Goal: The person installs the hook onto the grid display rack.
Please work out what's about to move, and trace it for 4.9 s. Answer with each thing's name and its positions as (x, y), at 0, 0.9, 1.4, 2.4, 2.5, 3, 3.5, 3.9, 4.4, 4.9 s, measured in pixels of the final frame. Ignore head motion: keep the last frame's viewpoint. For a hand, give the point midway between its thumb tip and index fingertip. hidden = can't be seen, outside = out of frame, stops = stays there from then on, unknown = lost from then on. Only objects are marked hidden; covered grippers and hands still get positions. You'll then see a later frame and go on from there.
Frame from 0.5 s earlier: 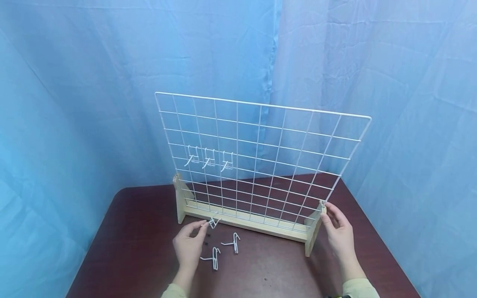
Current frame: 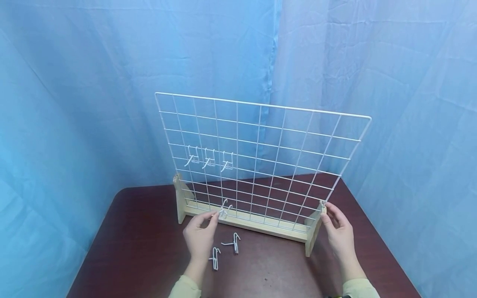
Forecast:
white wire hook: (224, 211) (240, 190) (245, 177) (244, 162) (245, 162) (246, 166) stops
left hand: (221, 211) (236, 191) (241, 179) (244, 164) (245, 165) (247, 168) (247, 172) (246, 183) (247, 195) (245, 207)

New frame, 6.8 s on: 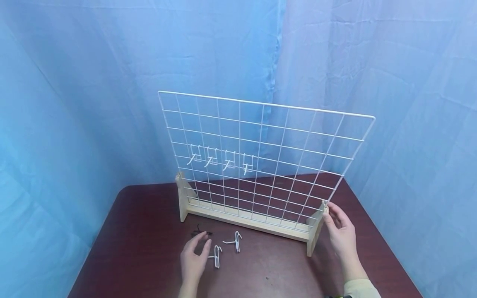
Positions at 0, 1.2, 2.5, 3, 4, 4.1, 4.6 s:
white wire hook: (216, 257) (216, 257) (216, 257) (215, 255) (216, 248) (217, 246) (220, 234)
left hand: (212, 235) (215, 252) (214, 255) (211, 253) (213, 244) (214, 243) (216, 232)

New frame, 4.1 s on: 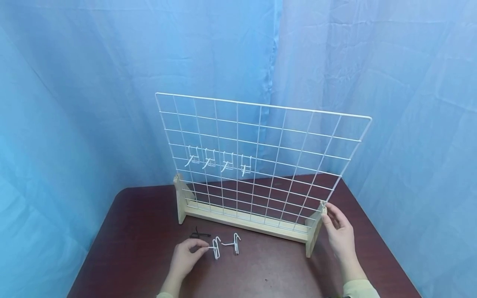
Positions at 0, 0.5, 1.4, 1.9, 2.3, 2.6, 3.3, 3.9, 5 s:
white wire hook: (215, 248) (218, 236) (212, 206) (211, 195) (211, 184) (211, 182) (213, 179) (215, 182) (214, 185)
left hand: (213, 245) (215, 234) (209, 207) (207, 197) (207, 186) (208, 183) (210, 181) (214, 184) (213, 186)

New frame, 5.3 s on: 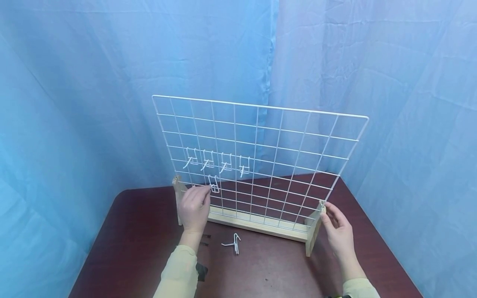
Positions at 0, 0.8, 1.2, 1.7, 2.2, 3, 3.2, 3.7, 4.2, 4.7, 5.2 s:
left hand: (213, 187) (214, 192) (212, 196) (218, 211) (227, 227) (232, 238) (232, 238) (234, 241) stops

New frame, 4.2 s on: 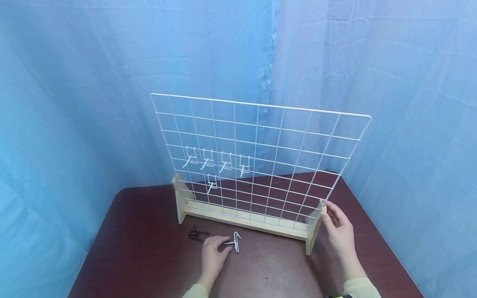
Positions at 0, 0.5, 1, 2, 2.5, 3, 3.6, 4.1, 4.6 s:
white wire hook: (236, 243) (235, 244) (234, 243) (234, 241) (233, 229) (232, 221) (231, 206) (227, 196) (227, 190)
left hand: (234, 240) (234, 243) (233, 242) (234, 234) (232, 223) (230, 216) (228, 205) (225, 198) (224, 191)

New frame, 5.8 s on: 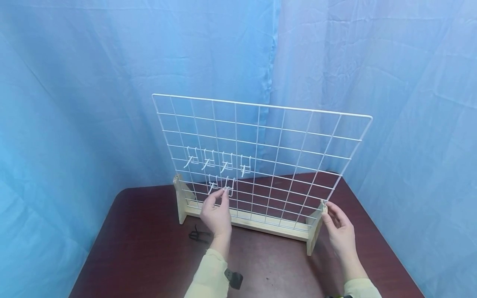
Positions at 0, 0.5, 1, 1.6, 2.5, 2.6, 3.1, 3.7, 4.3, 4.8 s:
left hand: (229, 189) (230, 193) (231, 194) (230, 199) (212, 206) (210, 208) (207, 214) (204, 221) (202, 223) (202, 224)

